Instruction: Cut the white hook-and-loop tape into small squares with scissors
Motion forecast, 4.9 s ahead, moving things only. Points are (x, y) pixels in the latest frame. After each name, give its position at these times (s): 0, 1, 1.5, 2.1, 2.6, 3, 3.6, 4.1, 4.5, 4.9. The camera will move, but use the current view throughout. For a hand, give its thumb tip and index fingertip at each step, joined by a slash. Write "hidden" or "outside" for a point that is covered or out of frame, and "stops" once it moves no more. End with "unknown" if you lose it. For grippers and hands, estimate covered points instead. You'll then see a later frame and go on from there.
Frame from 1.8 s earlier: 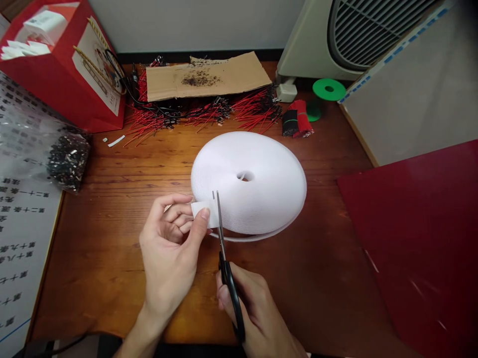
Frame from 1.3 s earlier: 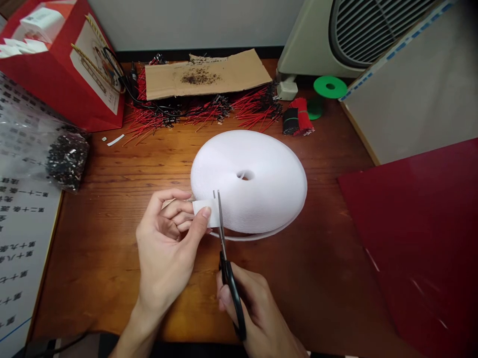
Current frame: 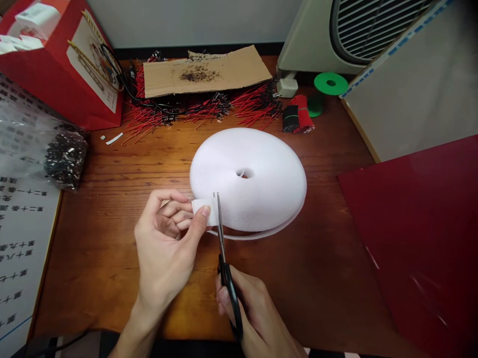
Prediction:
black-handled scissors: (223, 263) (224, 261) (222, 262) (226, 259) (207, 258) (188, 254) (267, 197) (264, 186) stops
small white tape square: (205, 212) (203, 212) (204, 213) (210, 217) (189, 223) (163, 222) (190, 214) (209, 216) (218, 216) (220, 221)
left hand: (214, 209)/(187, 204) (212, 207)/(190, 198) (212, 207)/(208, 195) (216, 213)/(214, 202) (196, 220)/(192, 207) (169, 216)/(164, 209) (192, 211)/(182, 198) (211, 213)/(203, 208) (218, 217)/(209, 213) (224, 220)/(208, 216)
right hand: (217, 283)/(222, 310) (220, 283)/(225, 311) (218, 284)/(214, 305) (221, 282)/(224, 313) (204, 281)/(210, 306) (188, 273)/(190, 298) (276, 218)/(271, 219) (268, 204)/(263, 201) (228, 224)/(224, 214) (233, 213)/(232, 214)

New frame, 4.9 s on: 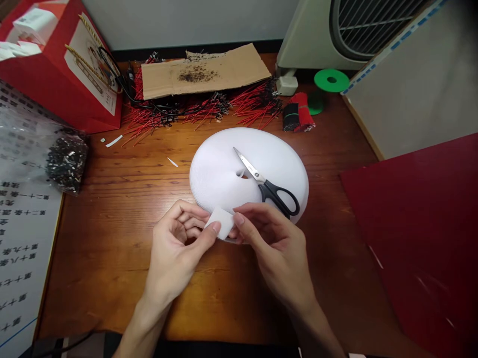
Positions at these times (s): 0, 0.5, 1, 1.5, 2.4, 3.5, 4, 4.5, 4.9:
small white tape square: (220, 223) (220, 222) (217, 223) (219, 225) (213, 219) (204, 220) (206, 220) (207, 221) (192, 216)
small white tape square: hidden hidden hidden (226, 220) (228, 217) (230, 215) (237, 214) stops
left hand: (224, 222)/(208, 218) (226, 219)/(211, 207) (223, 217)/(218, 210) (221, 228)/(220, 209) (210, 218)/(202, 208) (199, 211)/(189, 202) (209, 222)/(195, 207) (205, 219)/(195, 209) (187, 213)/(175, 204)
right hand: (233, 215)/(231, 216) (225, 227)/(225, 212) (226, 228)/(226, 210) (229, 224)/(230, 220) (229, 219)/(232, 215) (237, 218)/(240, 208) (246, 218)/(247, 203) (243, 218)/(244, 204) (242, 216)/(243, 205)

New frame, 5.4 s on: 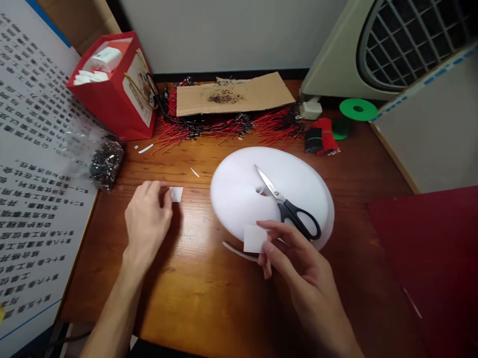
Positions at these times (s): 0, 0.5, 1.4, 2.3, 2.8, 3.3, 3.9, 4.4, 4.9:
black-handled scissors: (285, 205) (285, 205) (285, 205) (285, 205) (295, 211) (275, 233) (247, 264) (244, 273) (262, 252)
small white tape square: (255, 239) (203, 271) (191, 252) (159, 196) (158, 195) (158, 195) (160, 197) (161, 204) (214, 237)
left hand: (175, 190)/(174, 189) (191, 174)/(194, 178) (149, 176)/(153, 174) (152, 195)/(151, 186) (225, 260)/(234, 253) (209, 240)/(211, 248) (157, 197)/(157, 186) (168, 204)/(164, 208) (217, 235)/(219, 239)
right hand: (264, 237)/(256, 226) (209, 272)/(203, 264) (200, 257)/(193, 252) (290, 218)/(299, 219) (303, 227)/(312, 236) unknown

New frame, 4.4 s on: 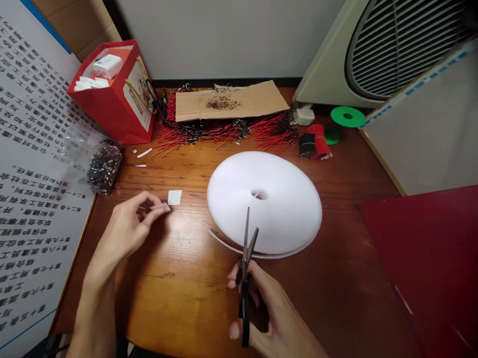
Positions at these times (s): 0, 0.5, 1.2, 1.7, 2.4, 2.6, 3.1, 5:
black-handled scissors: (244, 276) (261, 255) (260, 283) (273, 295) (282, 267) (288, 269) (276, 268) (242, 307)
small white tape square: (161, 208) (215, 241) (221, 244) (223, 233) (227, 251) (230, 256) (228, 257) (211, 238)
left hand: (168, 208)/(164, 212) (217, 239)/(219, 243) (227, 243)/(222, 233) (226, 232)/(221, 223) (230, 247)/(222, 240) (232, 252)/(228, 244) (231, 255)/(228, 248) (221, 235)/(212, 249)
right hand: (226, 315)/(230, 285) (235, 287)/(241, 273) (232, 319)/(229, 282) (229, 286)/(232, 292) (239, 265)/(239, 272) (241, 264)/(243, 270) (233, 269)/(227, 273) (237, 333)/(237, 349)

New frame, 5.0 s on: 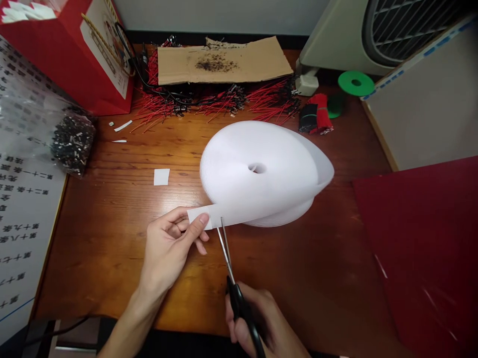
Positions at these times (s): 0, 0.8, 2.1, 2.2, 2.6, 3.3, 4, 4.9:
black-handled scissors: (233, 284) (220, 263) (220, 263) (220, 262) (219, 259) (214, 254) (213, 254) (211, 249)
small white tape square: (200, 219) (198, 222) (195, 222) (195, 222) (195, 222) (191, 223) (192, 226) (190, 230)
left hand: (212, 216)/(202, 230) (212, 217)/(205, 228) (214, 222)/(203, 222) (214, 221)/(203, 221) (209, 218)/(202, 219) (206, 216)/(201, 224) (207, 219)/(202, 228) (205, 221)/(195, 230)
right hand: (229, 311)/(227, 321) (208, 284)/(224, 305) (211, 284)/(229, 305) (211, 284)/(229, 305) (211, 281)/(228, 305) (204, 275)/(226, 300) (201, 272)/(220, 295) (199, 269)/(216, 293)

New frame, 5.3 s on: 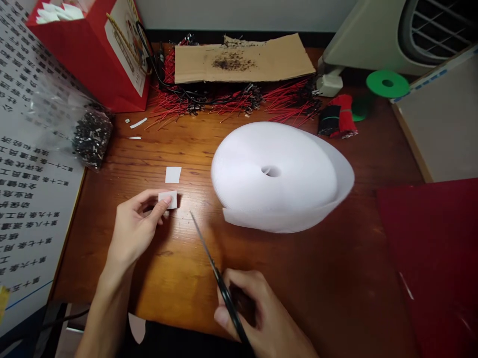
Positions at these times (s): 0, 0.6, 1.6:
black-handled scissors: (217, 275) (206, 294) (208, 286)
small white tape square: (168, 200) (169, 172) (171, 172)
left hand: (176, 198)/(175, 194) (169, 169)/(162, 165) (174, 177)/(165, 160)
right hand: (211, 313)/(224, 311) (208, 339)/(228, 327) (222, 310)/(223, 316)

